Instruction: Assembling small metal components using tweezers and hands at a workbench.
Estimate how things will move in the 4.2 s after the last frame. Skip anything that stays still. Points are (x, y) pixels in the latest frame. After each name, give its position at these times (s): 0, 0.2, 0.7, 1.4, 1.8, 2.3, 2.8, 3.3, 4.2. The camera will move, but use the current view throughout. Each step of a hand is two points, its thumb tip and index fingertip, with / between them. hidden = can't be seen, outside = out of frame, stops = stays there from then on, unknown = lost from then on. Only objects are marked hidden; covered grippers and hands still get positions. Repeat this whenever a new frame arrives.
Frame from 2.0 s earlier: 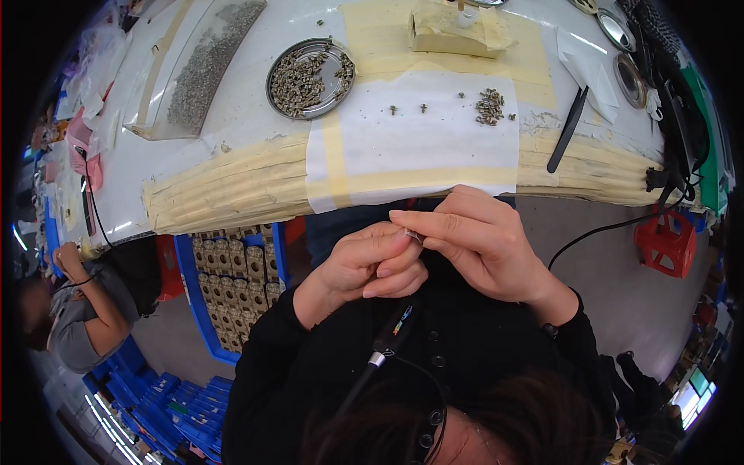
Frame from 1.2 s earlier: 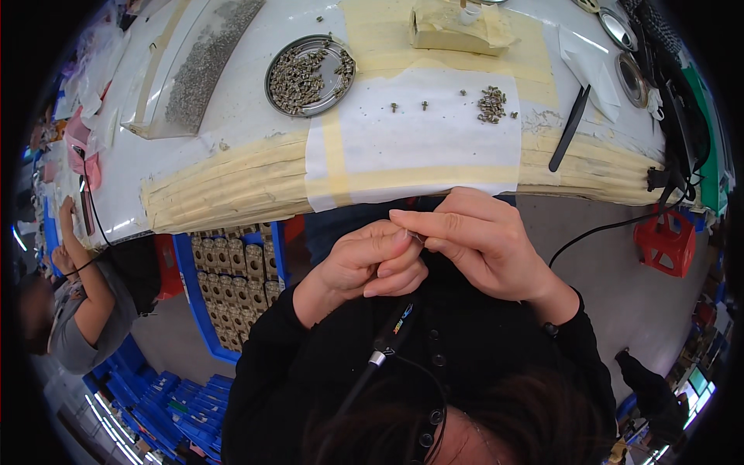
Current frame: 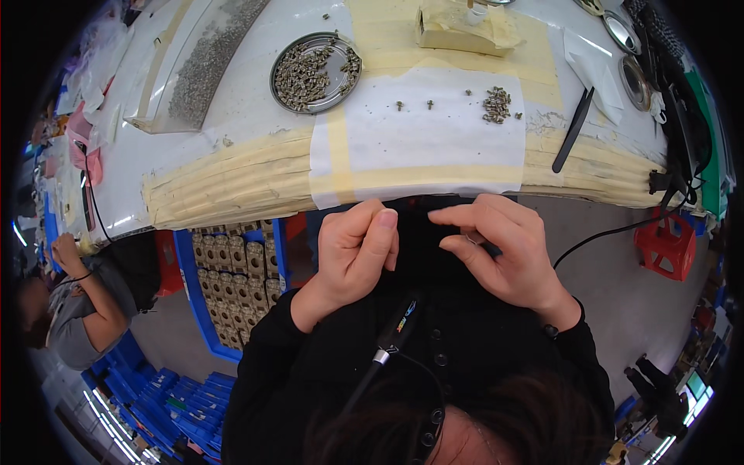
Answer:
black-handled metal tweezers: (476, 242) (490, 244) (472, 219) (582, 135) (571, 128) (579, 124) (526, 125) (564, 112) (599, 92)
left hand: (386, 211)/(383, 249) (391, 209)/(387, 249) (408, 225)/(420, 227) (432, 119)/(447, 111) (513, 138)/(522, 118) (468, 107)/(484, 100) (405, 96)/(428, 88) (416, 101)/(417, 81) (321, 82)/(320, 72)
right hand: (445, 244)/(443, 218) (448, 238)/(453, 224) (462, 223)/(440, 204) (560, 129)/(543, 136) (524, 132)/(538, 139) (566, 102)/(515, 93) (526, 101)/(485, 140) (562, 89)/(525, 128) (598, 86)/(597, 71)

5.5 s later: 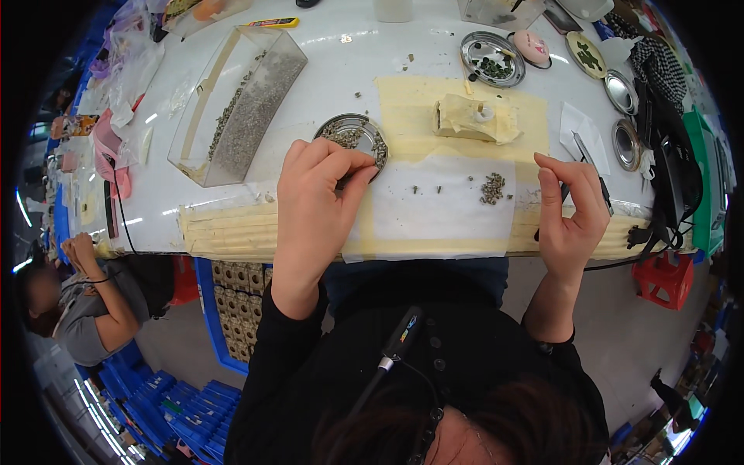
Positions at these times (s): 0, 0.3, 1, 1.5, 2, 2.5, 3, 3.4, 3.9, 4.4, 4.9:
small metal component: (415, 189) (415, 189) (429, 202) (433, 209) (438, 203) (442, 215) (443, 215) (439, 212) (429, 207) (413, 191) (418, 177)
left hand: (362, 171)/(363, 162) (359, 167)/(357, 160) (420, 213)/(417, 196) (424, 219)/(424, 197) (428, 214)/(430, 195) (429, 221)/(435, 200) (426, 223)/(432, 203) (425, 222)/(427, 204) (422, 220)/(417, 206) (404, 197)/(405, 189) (394, 188)/(396, 182)
right hand: (542, 170)/(543, 162) (536, 174)/(537, 165) (470, 211)/(476, 194) (449, 212)/(456, 203) (453, 211)/(462, 201) (452, 218)/(449, 212) (454, 218)/(452, 217) (451, 214)/(449, 214) (454, 214)/(454, 212) (462, 209)/(460, 207) (526, 181)/(527, 181)

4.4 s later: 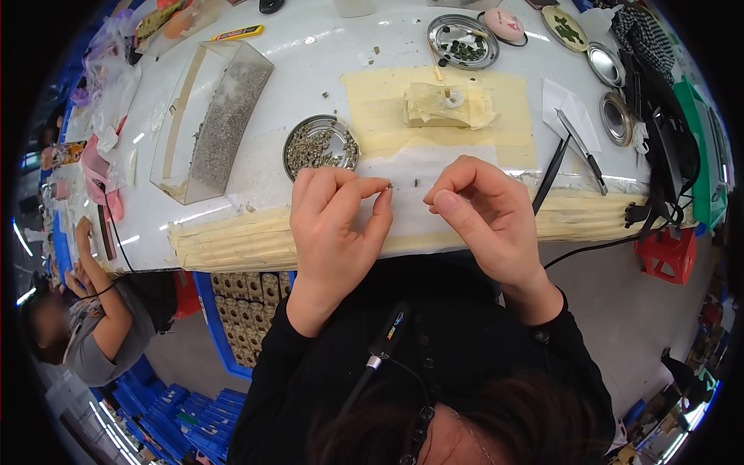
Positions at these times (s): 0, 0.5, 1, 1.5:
black-handled metal tweezers: (584, 151) (584, 151) (585, 146) (457, 211)
small metal component: (388, 187) (393, 173) hidden hidden
left hand: (380, 194)/(379, 187) (370, 187)/(370, 180) (365, 187)/(384, 175) (415, 213)/(427, 174)
right hand: (437, 202)/(436, 201) (507, 166)/(508, 165) (586, 141)/(587, 133) (448, 214)/(447, 203)

